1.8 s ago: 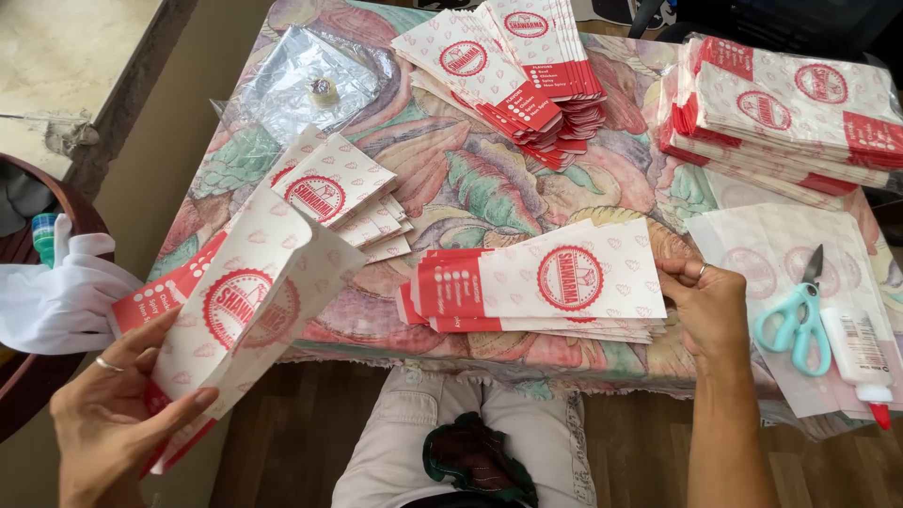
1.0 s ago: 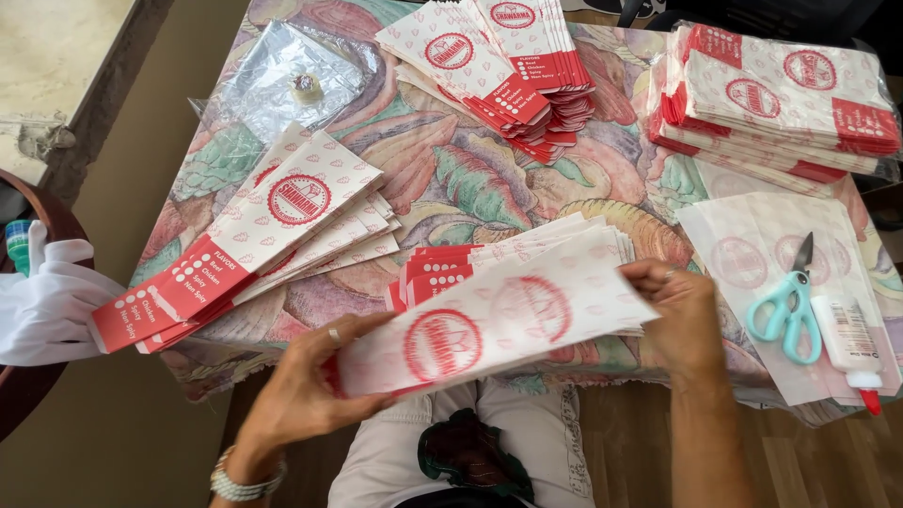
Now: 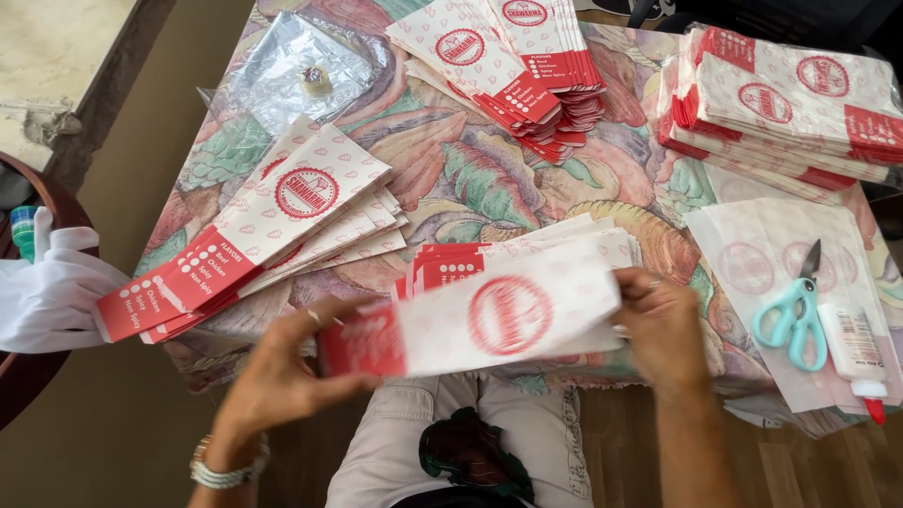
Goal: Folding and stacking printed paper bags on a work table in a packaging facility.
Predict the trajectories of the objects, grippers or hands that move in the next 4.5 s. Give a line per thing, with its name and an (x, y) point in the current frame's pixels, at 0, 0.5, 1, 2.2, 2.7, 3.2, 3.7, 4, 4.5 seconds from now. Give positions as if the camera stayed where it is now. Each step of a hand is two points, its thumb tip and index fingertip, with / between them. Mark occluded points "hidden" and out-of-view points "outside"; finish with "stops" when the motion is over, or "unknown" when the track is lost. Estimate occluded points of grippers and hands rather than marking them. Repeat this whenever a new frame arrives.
red and white printed paper bag: (480, 319) (530, 282) (530, 282) hidden hidden hidden hidden hidden hidden
red and white printed paper bag: (275, 222) (279, 218) (290, 225) (231, 295) (485, 335) (295, 325) (452, 342) (474, 343) (250, 332)
red and white printed paper bag: hidden hidden hidden (539, 267) (518, 258) hidden hidden hidden hidden
red and white printed paper bag: hidden hidden hidden hidden hidden (562, 252) (531, 256) (531, 256) hidden
left hand: (377, 383)/(375, 300) (286, 265)/(238, 206) (287, 285)/(227, 222) (190, 390)/(149, 319) (425, 395)/(417, 316) (251, 405)/(228, 330) (394, 403)/(391, 331) (418, 404)/(412, 329) (209, 421)/(178, 350)
right hand: (593, 306)/(595, 278) (663, 273)/(661, 265) (642, 276)/(639, 267) (659, 269)/(657, 268) (580, 323)/(586, 304) (660, 271)/(669, 267) (562, 328)/(563, 290) (580, 314)/(575, 291) (659, 278)/(665, 266)

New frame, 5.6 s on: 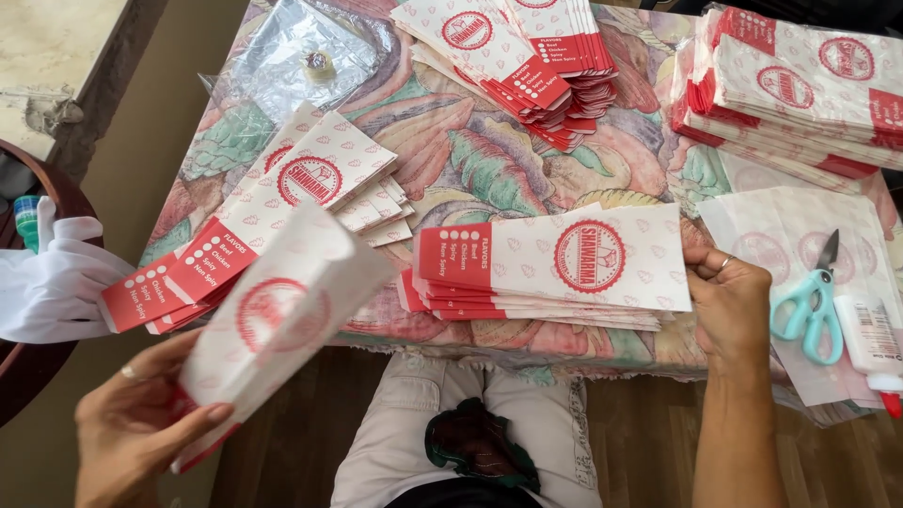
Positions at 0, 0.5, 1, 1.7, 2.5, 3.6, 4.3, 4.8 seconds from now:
red and white printed paper bag: (275, 322) (461, 343) (552, 271) (542, 276) hidden hidden hidden hidden
red and white printed paper bag: (557, 257) (527, 252) hidden hidden hidden hidden hidden hidden
red and white printed paper bag: (279, 205) (279, 205) (279, 211) (295, 206) (454, 304) (264, 296) (475, 339) (270, 315)
red and white printed paper bag: hidden hidden hidden hidden hidden (546, 270) (521, 259) hidden
left hand: (232, 410)/(205, 335) (404, 401)/(406, 329) (289, 247)/(238, 180) (286, 256)/(223, 197) (431, 377)/(420, 281) (222, 382)/(189, 301) (427, 400)/(421, 311) (217, 406)/(185, 307)
right hand: (668, 263)/(676, 253) (543, 308)/(552, 278) (685, 261)/(674, 248) (596, 283)/(606, 233) (613, 269)/(572, 251) (660, 258)/(660, 249) (583, 303)/(586, 277) (670, 250)/(660, 243)

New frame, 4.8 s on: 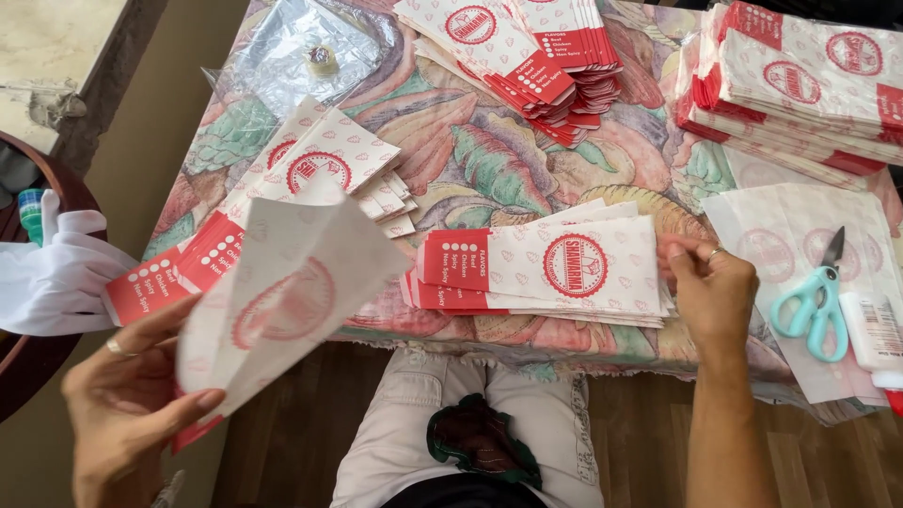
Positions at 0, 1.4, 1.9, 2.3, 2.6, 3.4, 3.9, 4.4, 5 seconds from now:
red and white printed paper bag: (275, 310) (545, 272) hidden hidden hidden hidden hidden hidden hidden
red and white printed paper bag: (301, 183) (298, 204) (477, 294) (497, 313) (420, 304) (491, 330) (376, 314) (432, 322) (420, 327)
red and white printed paper bag: hidden hidden hidden hidden (579, 265) (534, 250) hidden hidden hidden
red and white printed paper bag: hidden hidden hidden hidden hidden hidden (587, 263) (555, 263) hidden
left hand: (223, 400)/(190, 301) (296, 257)/(238, 204) (433, 367)/(419, 278) (442, 378)/(437, 294) (365, 370)/(362, 292) (436, 391)/(434, 309) (322, 385)/(310, 316) (386, 387)/(383, 310) (375, 389)/(369, 309)
right hand: (676, 248)/(666, 240) (668, 269)/(665, 260) (614, 258)/(577, 242) (592, 292)/(599, 262) (674, 248)/(689, 230) (579, 319)/(591, 291) (671, 268)/(690, 262) (587, 292)/(596, 260) (645, 271)/(656, 248)

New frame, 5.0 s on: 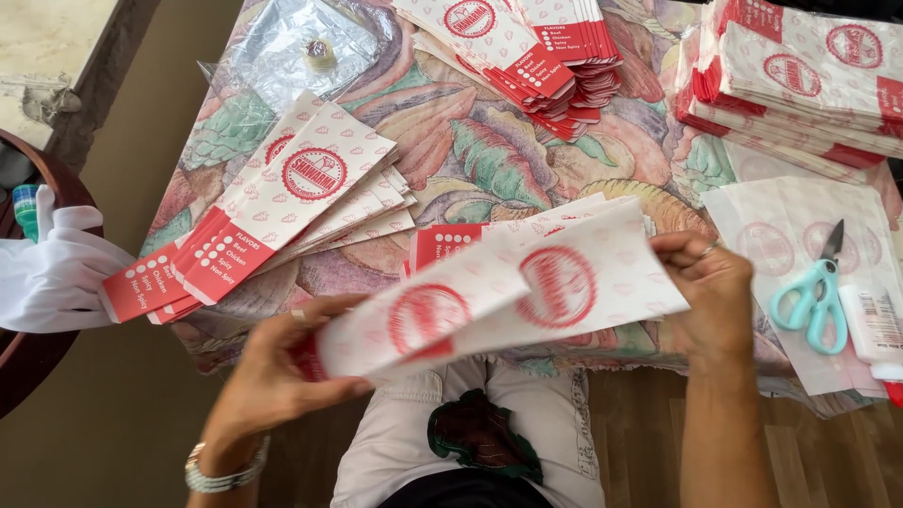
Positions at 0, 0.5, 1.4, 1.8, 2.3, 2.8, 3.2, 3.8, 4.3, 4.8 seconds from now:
red and white printed paper bag: (416, 322) (369, 304) (511, 238) (511, 238) (511, 238) (511, 238) (511, 238) (511, 238) (511, 238) hidden
red and white printed paper bag: (550, 288) (545, 266) hidden hidden hidden hidden hidden hidden hidden hidden
red and white printed paper bag: (285, 205) (285, 205) (286, 199) (277, 208) (478, 302) (486, 307) (489, 314) (363, 293) (286, 189) (267, 195)
red and white printed paper bag: hidden hidden hidden hidden hidden hidden hidden (556, 254) (730, 211) (564, 267)
left hand: (372, 385)/(366, 305) (310, 387)/(301, 295) (296, 235)/(244, 179) (258, 244)/(217, 175) (411, 341)/(408, 258) (439, 353)/(441, 271) (450, 369)/(444, 273) (322, 341)/(310, 278) (272, 232)/(233, 169) (492, 345)/(495, 203)
right hand: (642, 265)/(653, 242) (644, 242)/(639, 240) (667, 263)/(667, 256) (662, 259)/(659, 254) (588, 274)/(585, 247) (585, 287)/(589, 273) (593, 288)/(597, 273) (662, 257)/(667, 233) (862, 262)/(888, 235) (682, 271)/(696, 236)

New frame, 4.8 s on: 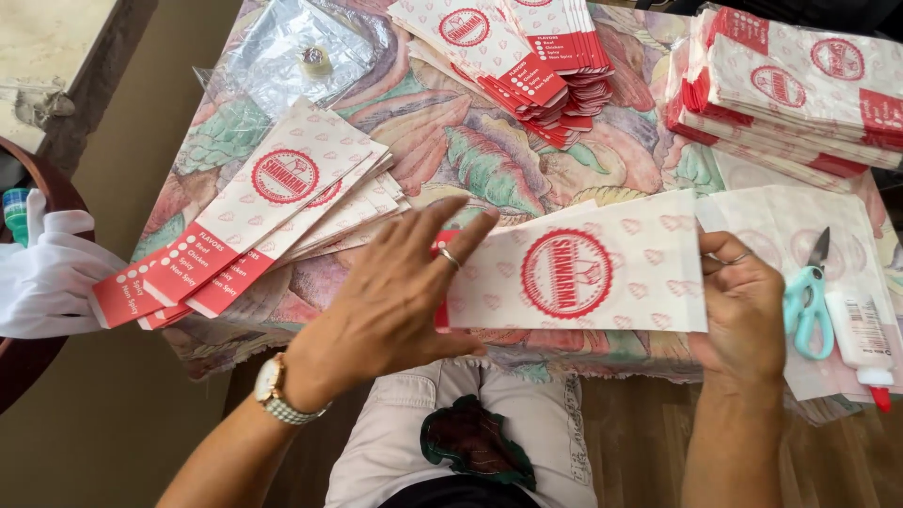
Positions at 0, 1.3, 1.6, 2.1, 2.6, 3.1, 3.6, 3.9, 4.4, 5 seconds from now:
red and white printed paper bag: (261, 202) (261, 202) (261, 202) (261, 202) (261, 202) (261, 202) (261, 202) (261, 202) (263, 201) (392, 247)
red and white printed paper bag: (557, 272) (459, 301) (490, 310) (522, 309) (516, 314) (368, 298) (417, 304) (519, 313) (539, 275) (539, 275)
red and white printed paper bag: hidden hidden hidden hidden hidden (609, 243) (542, 247) (542, 247) hidden hidden
left hand: (486, 350)/(489, 210) (397, 361)/(404, 286) (411, 374)/(419, 291) (404, 393)/(400, 264) (469, 378)/(463, 278) (334, 350)/(324, 278) (376, 367)/(369, 293) (422, 381)/(424, 283) (278, 232)/(223, 185) (354, 290)/(331, 205)
right hand: (673, 276)/(686, 242) (588, 298)/(597, 249) (598, 294)/(605, 263) (639, 276)/(649, 249) (634, 284)/(639, 270) (707, 255)/(719, 244) (643, 251)/(637, 239) (624, 285)/(633, 256) (665, 260)/(661, 252) (635, 247)/(632, 238)

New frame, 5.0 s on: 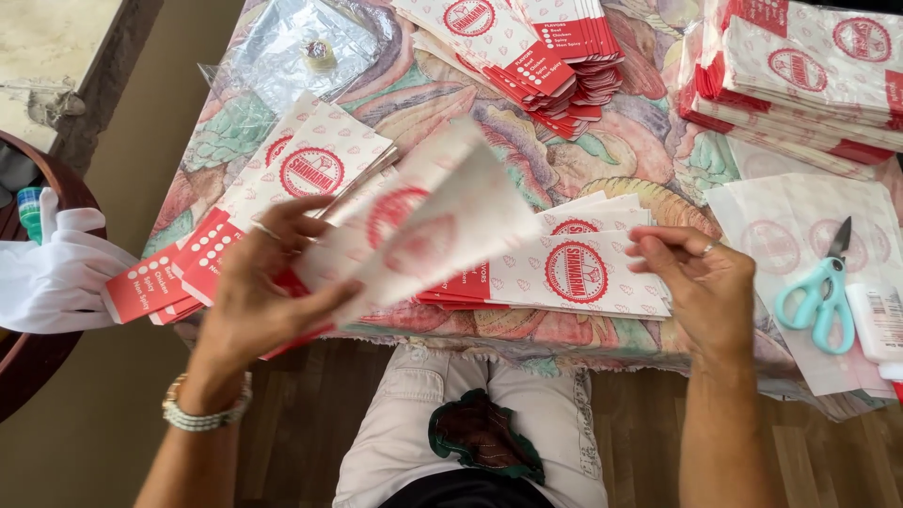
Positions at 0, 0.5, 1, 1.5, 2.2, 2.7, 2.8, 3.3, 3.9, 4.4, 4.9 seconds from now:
red and white printed paper bag: (395, 243) (484, 296) (383, 282) (405, 285) (545, 259) stops
red and white printed paper bag: hidden hidden (576, 240) (553, 252) hidden hidden hidden hidden hidden hidden hidden
red and white printed paper bag: (293, 190) (293, 190) (293, 190) (293, 190) (284, 202) (285, 199) (301, 199) (485, 293) (502, 312) (509, 302) (273, 272)
left hand: (357, 287)/(333, 202) (454, 349)/(443, 256) (345, 338)/(336, 261) (362, 345)/(358, 264) (298, 246)/(243, 184) (258, 238)/(212, 173) (280, 252)/(230, 185) (417, 339)/(413, 248) (426, 388)/(415, 264) (449, 358)/(449, 268) (229, 345)/(193, 284)
right hand: (643, 241)/(640, 231) (594, 277)/(599, 259) (686, 243)/(699, 224) (633, 243)/(629, 232) (689, 250)/(685, 235) (667, 251)/(665, 242) (654, 247)/(652, 235) (584, 273)/(597, 241) (621, 256)/(629, 238) (631, 263)/(638, 243) (684, 237)/(690, 230)

